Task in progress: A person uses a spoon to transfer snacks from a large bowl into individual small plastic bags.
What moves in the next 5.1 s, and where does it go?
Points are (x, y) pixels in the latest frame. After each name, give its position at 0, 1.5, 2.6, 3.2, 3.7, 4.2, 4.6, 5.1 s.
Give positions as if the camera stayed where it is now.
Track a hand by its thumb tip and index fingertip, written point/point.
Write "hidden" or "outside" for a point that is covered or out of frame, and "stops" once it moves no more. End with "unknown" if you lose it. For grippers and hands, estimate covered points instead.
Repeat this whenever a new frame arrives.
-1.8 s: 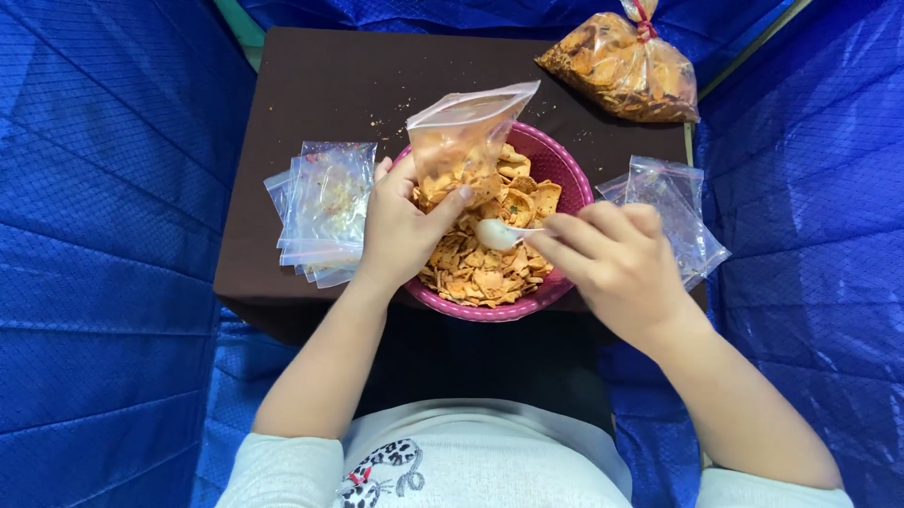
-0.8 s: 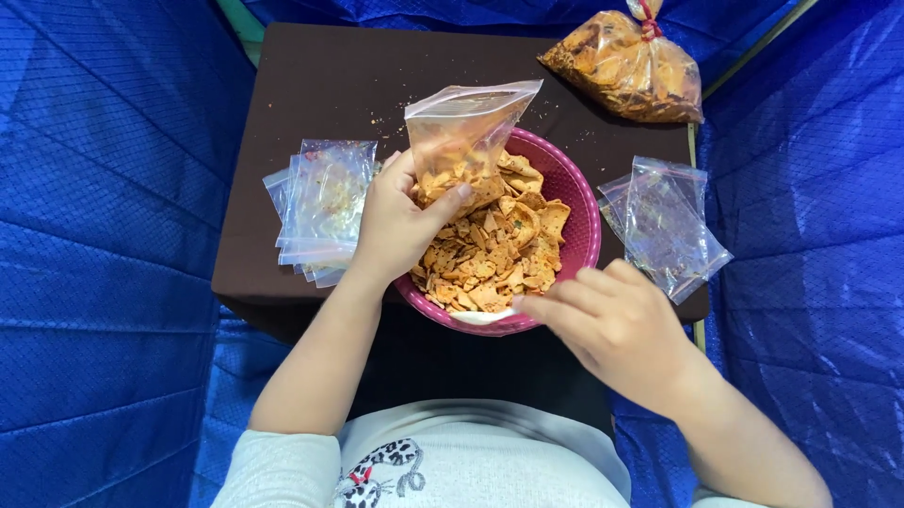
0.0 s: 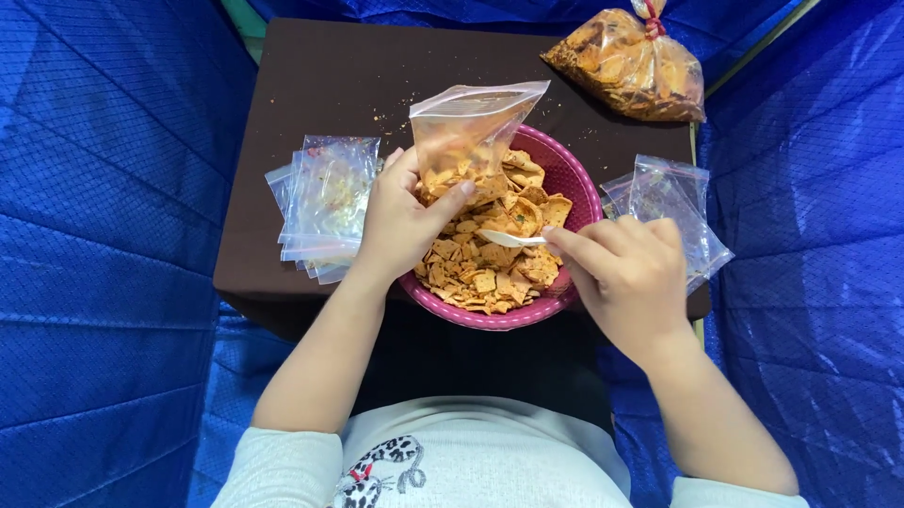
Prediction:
white plastic spoon: (520, 240) (505, 254) (482, 255) (479, 260) (477, 263) (478, 271) (486, 260) (545, 217)
small zip bag with chips: (468, 147) (476, 151) (479, 169) (467, 173) (466, 161) (470, 168) (467, 163) (459, 160)
left hand: (476, 179)/(468, 153) (475, 182)/(471, 143) (458, 178)/(476, 173) (455, 164)/(458, 159) (453, 167)/(469, 163) (466, 184)/(476, 156) (449, 165)/(433, 108) (428, 134)/(422, 83)
right hand: (560, 242)/(550, 236) (554, 262)/(551, 243) (507, 251)/(515, 245) (496, 249)/(512, 249) (493, 251)/(509, 247) (487, 258)/(505, 252) (499, 251)/(512, 248) (566, 214)/(572, 215)

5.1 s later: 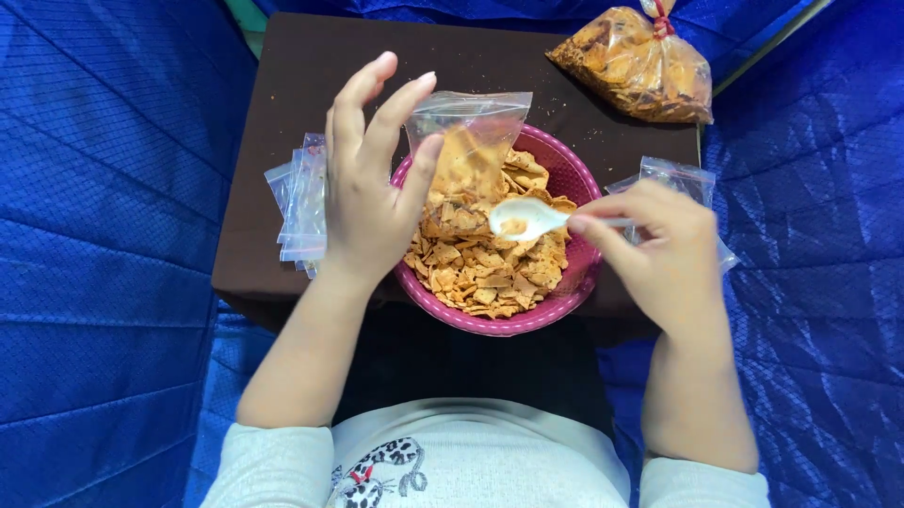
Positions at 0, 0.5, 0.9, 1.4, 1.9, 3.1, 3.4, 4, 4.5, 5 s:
white plastic spoon: (551, 220) (565, 96) (516, 105) (565, 100) (534, 235) (485, 247) (477, 257) (488, 251) (485, 253) (477, 264)
left hand: (433, 134)/(427, 82) (431, 123)/(432, 123) (445, 126)/(449, 124) (452, 165)/(400, 75) (434, 116)/(421, 50) (442, 145)/(445, 142) (431, 154)/(420, 105) (449, 154)/(403, 94) (457, 149)/(450, 105) (449, 148)/(443, 106)
right hand: (572, 218)/(578, 219) (600, 83)/(611, 92) (533, 100)/(555, 100) (613, 101)/(624, 95) (556, 238)/(568, 234) (514, 244)/(518, 249) (501, 254)/(508, 254) (541, 234)/(542, 212) (523, 234)/(525, 223) (512, 266)/(503, 261)

